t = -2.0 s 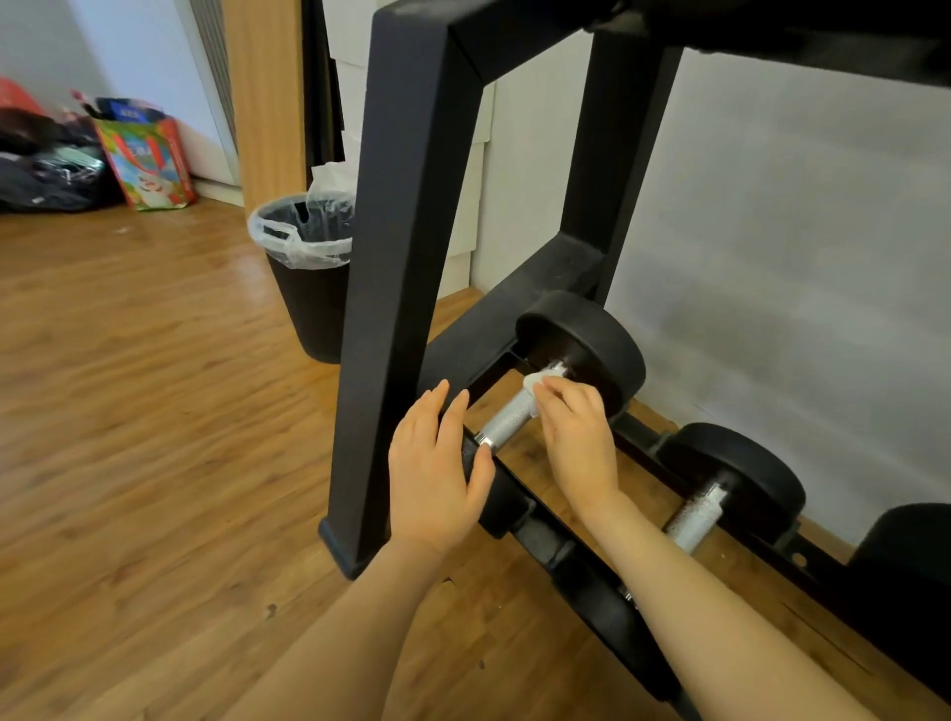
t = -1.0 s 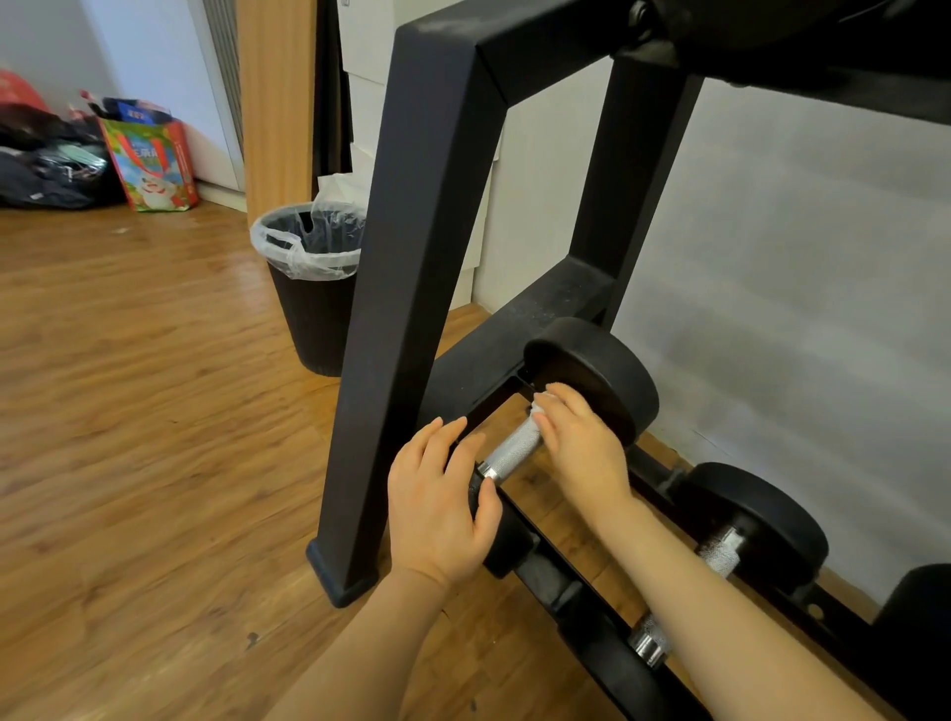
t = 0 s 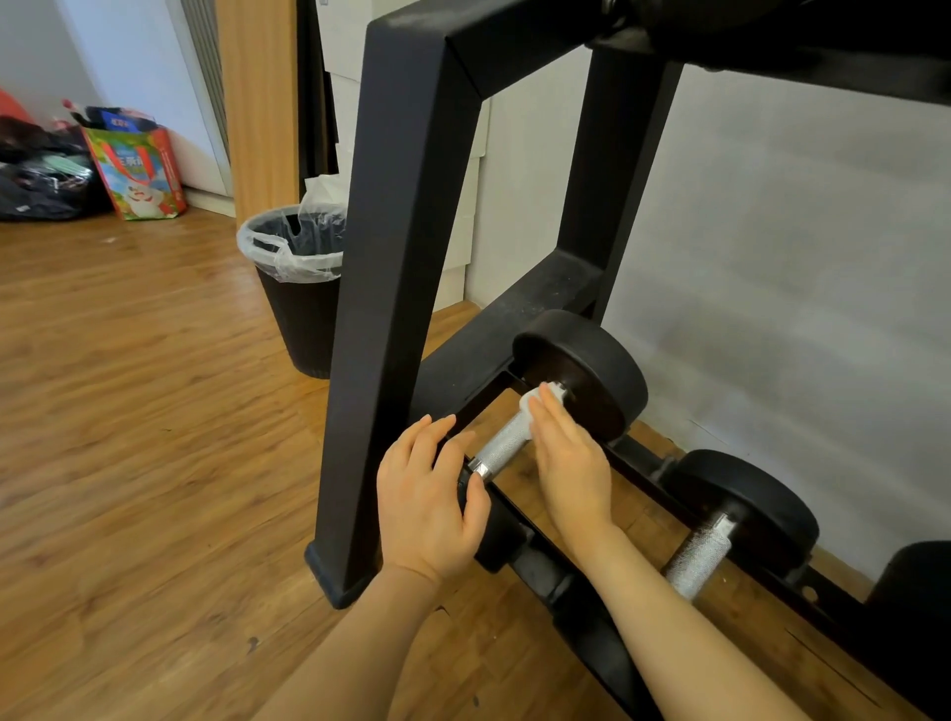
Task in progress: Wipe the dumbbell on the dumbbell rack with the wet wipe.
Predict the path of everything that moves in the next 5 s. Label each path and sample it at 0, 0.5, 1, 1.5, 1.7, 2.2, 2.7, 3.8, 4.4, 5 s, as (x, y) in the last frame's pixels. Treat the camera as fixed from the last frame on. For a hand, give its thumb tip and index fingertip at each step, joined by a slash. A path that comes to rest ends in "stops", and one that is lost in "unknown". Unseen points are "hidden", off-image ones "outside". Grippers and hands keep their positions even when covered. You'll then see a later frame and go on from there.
white wet wipe: (535, 398) (541, 401) (540, 396) (550, 403) (550, 407) (543, 406) (531, 401) (494, 426) (495, 427) (508, 426)
left hand: (473, 469)/(470, 435) (473, 467)/(468, 436) (468, 466)/(467, 436) (469, 468)/(465, 438) (468, 467)/(467, 435) (468, 467)/(469, 435) (470, 469)/(469, 433) (468, 470)/(470, 439) (467, 470)/(470, 438) (472, 470)/(437, 422)
right hand: (530, 448)/(532, 400) (537, 448)/(546, 398) (534, 435)/(540, 397) (547, 411)/(555, 396) (536, 425)/(541, 406) (538, 420)/(542, 401) (520, 430)/(517, 398) (501, 448)/(487, 426) (506, 458)/(494, 423) (499, 452)/(498, 427)

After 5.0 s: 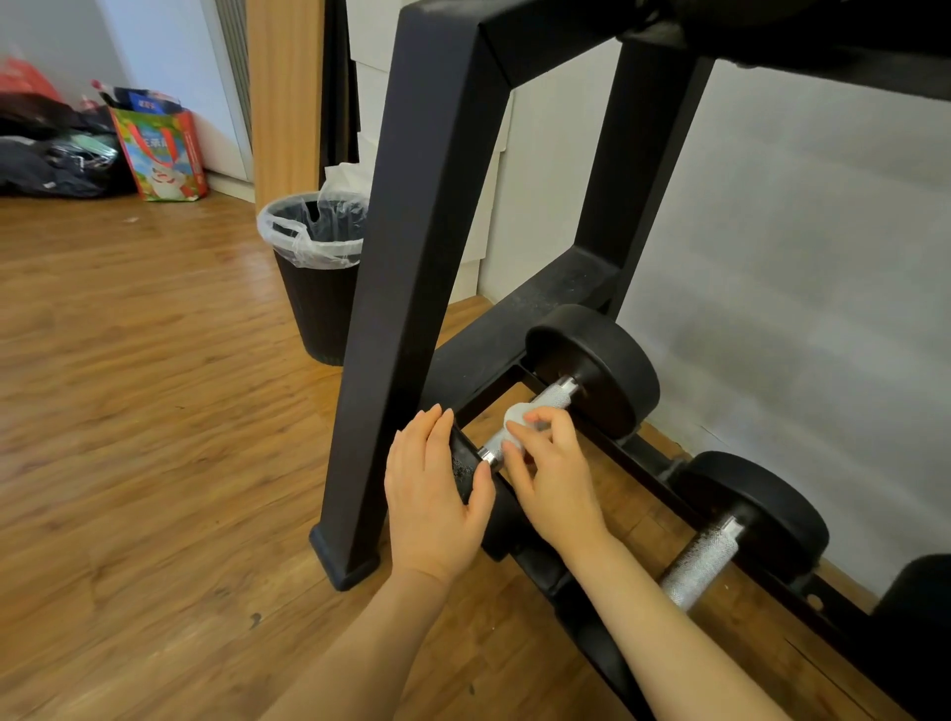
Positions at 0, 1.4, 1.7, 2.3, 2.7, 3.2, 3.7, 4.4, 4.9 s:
white wet wipe: (519, 418) (535, 422) (532, 430) (514, 446) (516, 426) (499, 430) (498, 424) (510, 417) (500, 449)
right hand: (509, 443)/(509, 419) (533, 429)/(533, 413) (533, 435)/(533, 418) (516, 452)/(510, 436) (511, 445)/(508, 435) (505, 451)/(496, 439) (504, 437)/(494, 424) (517, 454)/(501, 420) (502, 458)/(494, 449)

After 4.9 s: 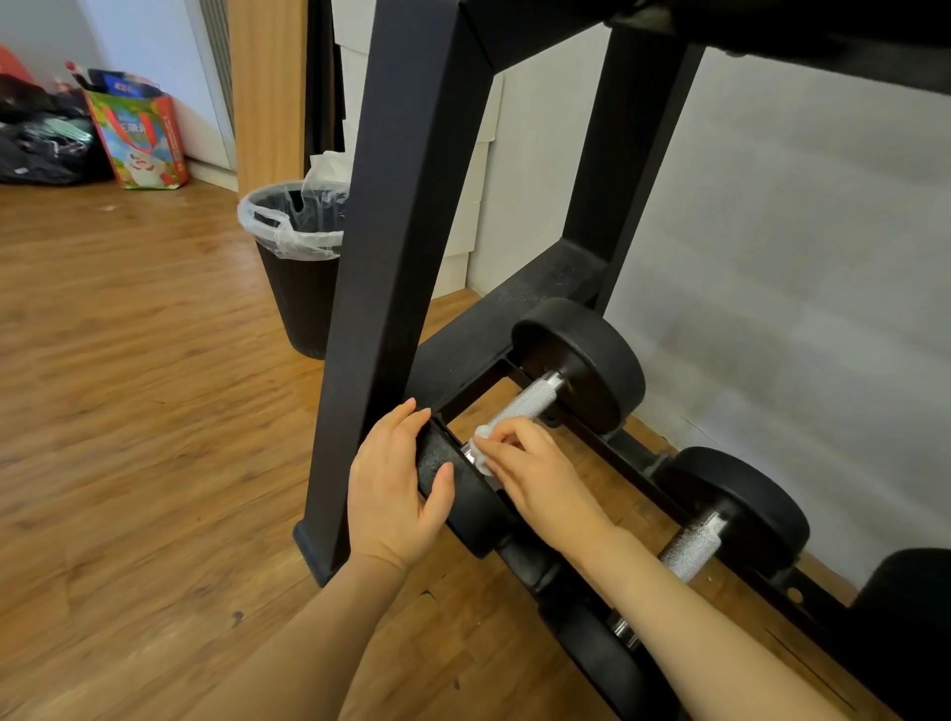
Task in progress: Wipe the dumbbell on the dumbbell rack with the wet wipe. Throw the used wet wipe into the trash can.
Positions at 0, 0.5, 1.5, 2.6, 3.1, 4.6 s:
white wet wipe: (484, 444) (492, 447) (499, 441) (502, 428) (524, 415) outside
left hand: (446, 455)/(429, 412) (446, 456)/(429, 410) (444, 455)/(428, 409) (452, 457)/(434, 406) (399, 447)/(395, 406) outside
right hand: (487, 454)/(479, 445) (493, 447)/(491, 441) (503, 446)/(495, 431) (498, 443)/(493, 426) (526, 415)/(528, 401) outside

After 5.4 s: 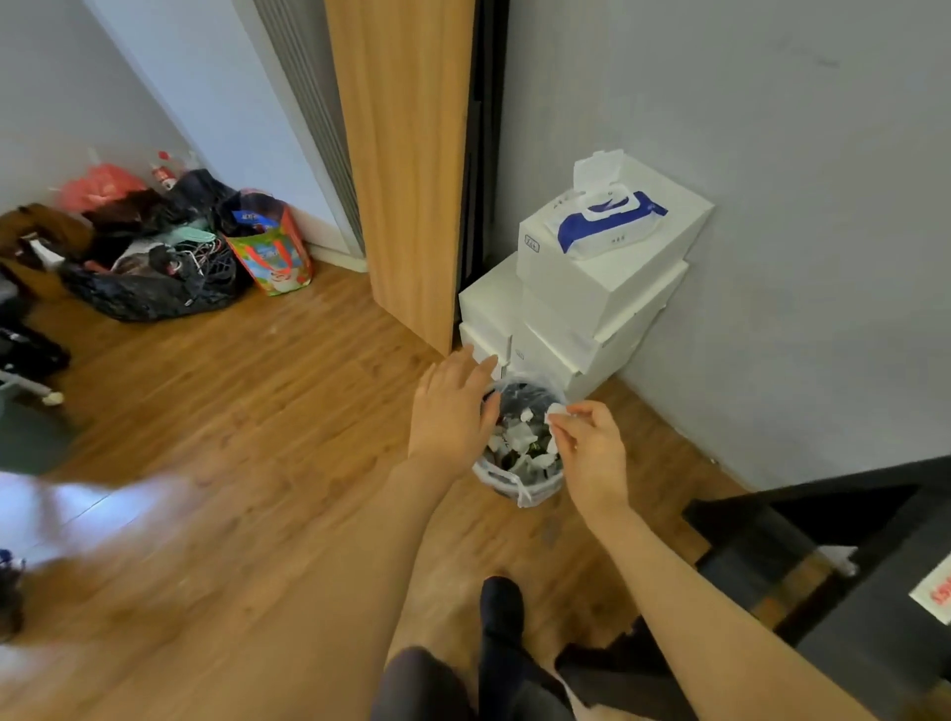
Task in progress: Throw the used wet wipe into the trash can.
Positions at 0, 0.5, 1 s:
white wet wipe: (556, 418) (541, 367) (532, 399)
left hand: (488, 394)/(485, 363) (502, 349)/(504, 336) (485, 360)/(496, 352)
right hand: (553, 416)/(558, 414) (540, 370)/(542, 369) (527, 403)/(529, 400)

